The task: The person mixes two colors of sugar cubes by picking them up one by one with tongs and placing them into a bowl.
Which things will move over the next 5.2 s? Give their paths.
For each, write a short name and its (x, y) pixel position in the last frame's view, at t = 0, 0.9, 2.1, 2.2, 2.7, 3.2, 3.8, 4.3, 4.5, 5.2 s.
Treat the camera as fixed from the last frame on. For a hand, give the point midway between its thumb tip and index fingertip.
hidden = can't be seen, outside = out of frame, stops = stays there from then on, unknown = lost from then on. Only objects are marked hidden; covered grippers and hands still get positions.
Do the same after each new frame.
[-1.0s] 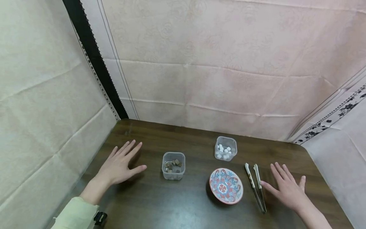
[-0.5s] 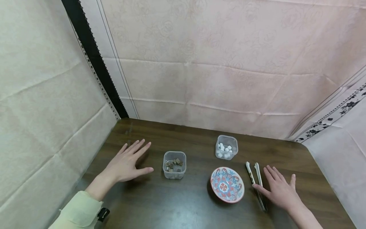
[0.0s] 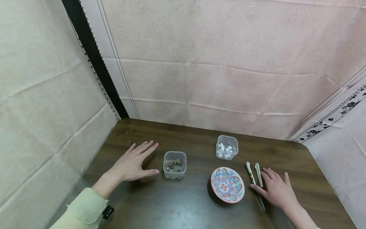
white-tipped tongs: (257, 183) (259, 180) (264, 162) (264, 161) (259, 156) (252, 152) (243, 152) (216, 156) (210, 157) (197, 156)
right hand: (254, 179) (257, 181) (261, 166) (260, 165) (257, 159) (251, 157) (242, 160) (222, 165) (216, 165) (203, 162)

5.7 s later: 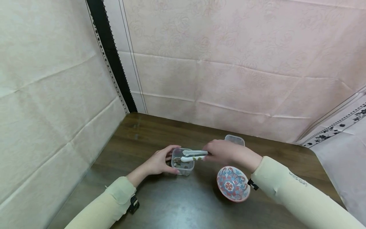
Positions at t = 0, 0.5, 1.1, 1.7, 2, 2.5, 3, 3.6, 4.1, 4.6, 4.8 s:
white-tipped tongs: (198, 155) (192, 154) (187, 156) (183, 157) (182, 157) (183, 158) (183, 158) (182, 157) (184, 155) (204, 150) (218, 152)
brown sugar cube: hidden hidden hidden hidden hidden hidden hidden hidden hidden (191, 151) (204, 153)
right hand: (204, 159) (199, 156) (194, 156) (189, 155) (187, 156) (187, 155) (187, 156) (186, 155) (191, 155) (211, 152) (225, 155)

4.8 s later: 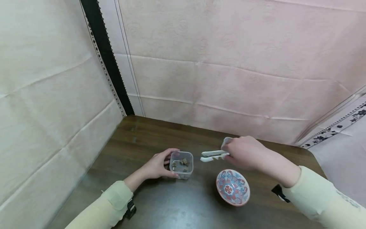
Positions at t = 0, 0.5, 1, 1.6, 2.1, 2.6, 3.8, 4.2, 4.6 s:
white-tipped tongs: (217, 155) (239, 170) (240, 180) (239, 181) (237, 181) (237, 180) (204, 159) (191, 159) (185, 158)
brown sugar cube: (204, 156) (224, 169) (226, 180) (227, 183) (225, 184) hidden (228, 190) stops
right hand: (225, 158) (248, 174) (249, 184) (245, 184) (243, 183) (243, 183) (214, 162) (202, 160) (194, 157)

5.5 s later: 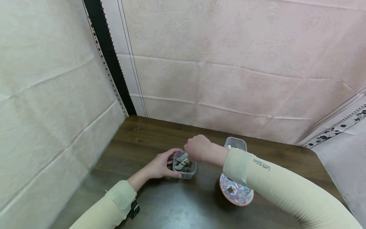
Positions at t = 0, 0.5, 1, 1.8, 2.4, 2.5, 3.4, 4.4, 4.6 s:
white-tipped tongs: (184, 160) (184, 162) (182, 163) (186, 159) (206, 153) (211, 154) (248, 172) (247, 179) (248, 180)
brown sugar cube: hidden hidden hidden hidden (192, 154) (197, 155) (232, 171) (232, 179) (233, 180)
right hand: (190, 155) (188, 159) (185, 158) (192, 158) (215, 155) (220, 157) (257, 178) (252, 185) (255, 186)

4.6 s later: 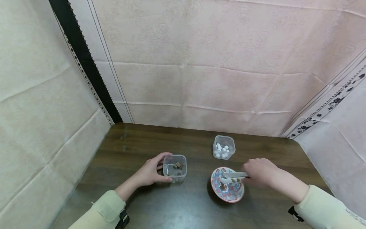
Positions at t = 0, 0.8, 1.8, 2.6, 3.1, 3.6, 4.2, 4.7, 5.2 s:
white-tipped tongs: (236, 176) (211, 161) (185, 161) (178, 162) (175, 163) (175, 167) (175, 165) (174, 166) (177, 162)
right hand: (243, 181) (219, 164) (194, 160) (183, 159) (181, 160) (181, 162) (178, 161) (176, 161) (184, 160)

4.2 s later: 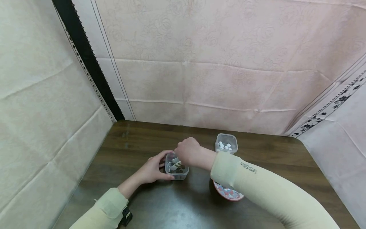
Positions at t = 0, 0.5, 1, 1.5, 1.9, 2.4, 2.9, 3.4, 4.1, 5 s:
white-tipped tongs: (177, 163) (176, 164) (179, 160) (195, 153) (211, 156) (233, 164) (238, 174) (235, 174) (221, 164) (186, 156)
brown sugar cube: hidden hidden (172, 162) (184, 155) (197, 157) (219, 164) (224, 175) (222, 179) (220, 186) (220, 186)
right hand: (180, 159) (178, 159) (186, 158) (205, 154) (220, 158) (244, 167) (245, 178) (243, 178) (228, 167) (195, 155)

